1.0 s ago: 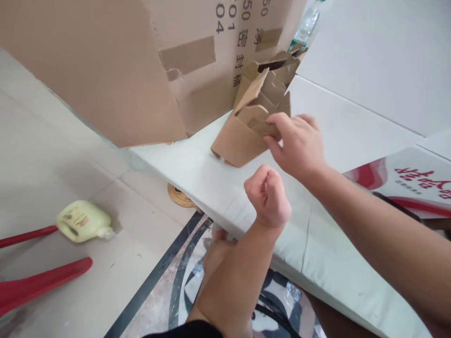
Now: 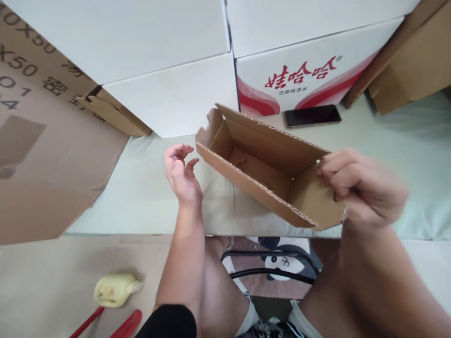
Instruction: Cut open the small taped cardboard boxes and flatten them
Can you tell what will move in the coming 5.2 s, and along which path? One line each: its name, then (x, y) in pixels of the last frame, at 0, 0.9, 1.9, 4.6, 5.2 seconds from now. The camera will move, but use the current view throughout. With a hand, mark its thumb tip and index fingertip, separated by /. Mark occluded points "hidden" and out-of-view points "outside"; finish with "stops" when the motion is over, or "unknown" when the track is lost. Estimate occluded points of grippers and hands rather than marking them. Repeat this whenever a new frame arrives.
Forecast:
small brown cardboard box: (268, 171) (268, 157) (255, 167) (279, 169) (274, 175)
left hand: (178, 159)/(180, 148) (212, 156)/(213, 169) (227, 156)/(212, 137) unknown
right hand: (327, 183)/(340, 204) (300, 169)/(297, 170) (287, 179)/(277, 169) (299, 159)/(309, 124) (281, 167)/(271, 154)

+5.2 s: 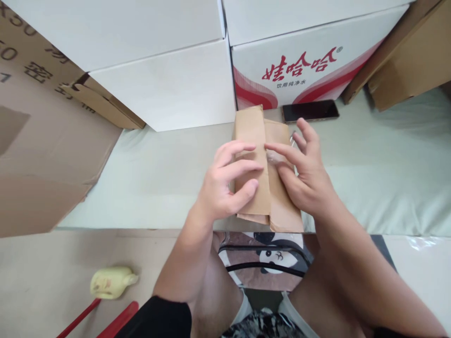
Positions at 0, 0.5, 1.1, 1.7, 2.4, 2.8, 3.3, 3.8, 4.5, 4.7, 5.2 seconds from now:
small brown cardboard box: (268, 171) (267, 169) (257, 171) (256, 171) (257, 172) (257, 172) (266, 174) (271, 175) (265, 178) stops
white utility knife: (282, 151) (282, 151) (282, 151) (282, 151) (282, 151) (280, 159) (322, 153) hidden hidden hidden hidden
left hand: (258, 183)/(264, 172) (258, 195)/(268, 180) (251, 186)/(246, 143) (268, 186)/(252, 151) (272, 189)/(261, 156) (266, 178)/(252, 146) (269, 188)/(260, 155) (274, 189)/(261, 149) (268, 190)/(255, 151) stops
right hand: (274, 163)/(264, 150) (271, 174)/(256, 170) (269, 174)/(265, 148) (283, 159)/(274, 148) (282, 162)/(282, 157) (281, 164)/(285, 160) (323, 146)/(326, 114) (294, 154)/(290, 147) (269, 159)/(268, 154) (270, 159)/(267, 154) (268, 164)/(264, 158)

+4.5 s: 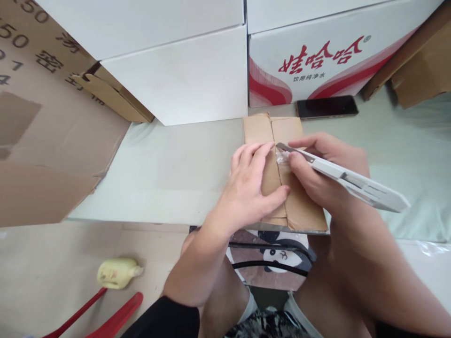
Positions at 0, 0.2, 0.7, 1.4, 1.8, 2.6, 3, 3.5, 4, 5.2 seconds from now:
small brown cardboard box: (283, 175) (283, 175) (284, 175) (283, 173) (282, 173) (284, 172) (284, 172) (282, 172) (282, 171) (304, 176)
left hand: (286, 187)/(274, 145) (286, 187)/(274, 146) (285, 186)/(276, 146) (283, 184)/(276, 148) (284, 184)/(276, 147) (287, 185)/(276, 147) (288, 185)/(279, 155) (288, 185)/(277, 151) (284, 171)/(280, 152) (280, 187)/(273, 183)
right hand: (290, 154)/(288, 149) (291, 155)/(287, 149) (289, 160)/(284, 153) (290, 177)/(283, 171) (291, 179)/(284, 173) (329, 135)/(329, 122) (307, 156)/(307, 145) (308, 151)/(299, 142) (289, 180)/(271, 169) (350, 191)/(322, 206)

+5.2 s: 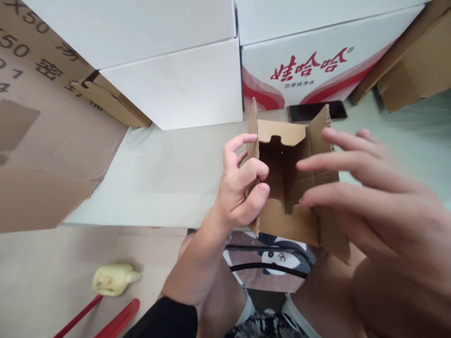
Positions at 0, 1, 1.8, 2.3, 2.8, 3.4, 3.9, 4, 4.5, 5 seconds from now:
small brown cardboard box: (290, 178) (306, 170) (306, 169) (316, 155) (319, 126) (270, 144) (254, 142) (256, 141) (256, 139) (254, 145)
left hand: (268, 189)/(263, 186) (284, 187)/(274, 187) (278, 184)/(274, 177) (230, 157)/(221, 136) (226, 147)/(224, 141) (230, 154)/(225, 154) (221, 156)/(225, 152) (224, 156)/(227, 150) (216, 152)/(224, 155) (207, 154)/(211, 167)
right hand: (332, 192)/(307, 206) (314, 222)/(290, 217) (304, 221)/(316, 243) (340, 192)/(371, 213) (419, 128)/(392, 103) (315, 157)/(311, 155) (298, 169)/(296, 158) (302, 166)/(299, 157) (312, 150)/(311, 156) (305, 149)/(302, 162)

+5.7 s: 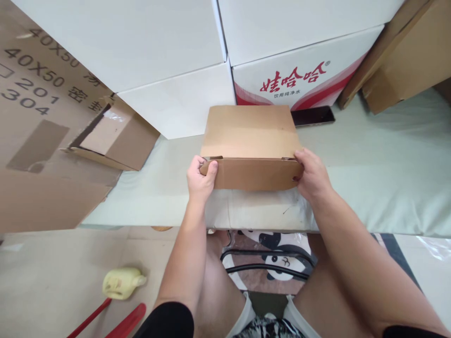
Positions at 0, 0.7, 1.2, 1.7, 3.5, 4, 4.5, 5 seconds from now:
small brown cardboard box: (251, 148) (242, 179) (246, 173) (253, 189) (268, 117) hidden hidden hidden
flattened brown cardboard box: (407, 66) (407, 66) (407, 66) (407, 66) (407, 66) (407, 66) (407, 66) outside
right hand: (290, 151)/(294, 158) (282, 177)/(278, 172) (289, 173)/(282, 168) (285, 179)/(274, 172) (304, 154)/(294, 144) outside outside outside

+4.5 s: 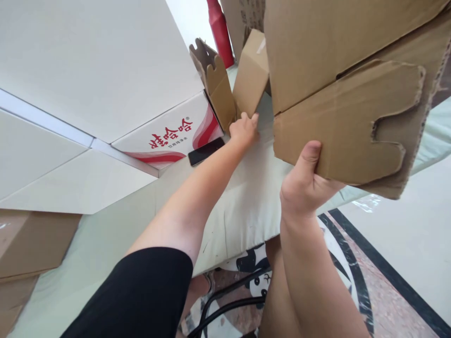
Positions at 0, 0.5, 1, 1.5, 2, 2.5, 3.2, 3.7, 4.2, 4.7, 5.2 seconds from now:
small brown cardboard box: (352, 94) (353, 103) (264, 91) (262, 87) (234, 84) (230, 79) (250, 91) (250, 91) hidden hidden hidden
small brown cardboard box: (34, 242) (34, 242) (34, 242) (34, 242) (34, 242) (34, 242) (34, 242) (34, 242) (34, 242) (48, 243) (120, 245)
flattened brown cardboard box: (251, 75) (227, 82) (227, 88) (232, 89) (216, 79) (216, 83) (227, 95) (227, 95) hidden hidden hidden
left hand: (254, 133)/(257, 116) (242, 138)/(240, 127) (245, 148)/(242, 137) (265, 136)/(250, 142) (240, 116)/(233, 122) (240, 112)/(234, 116) (175, 199)/(172, 217) (88, 249)/(86, 276) (4, 325)/outside outside outside
right hand: (309, 142)/(293, 126) (316, 144)/(323, 112) (264, 155)/(270, 137) (256, 160)/(263, 144) (255, 158)/(258, 149) (254, 155)/(255, 150) (223, 171)/(223, 172) (183, 220)/(187, 214) (38, 294)/(38, 288) outside (76, 275)/(62, 290)

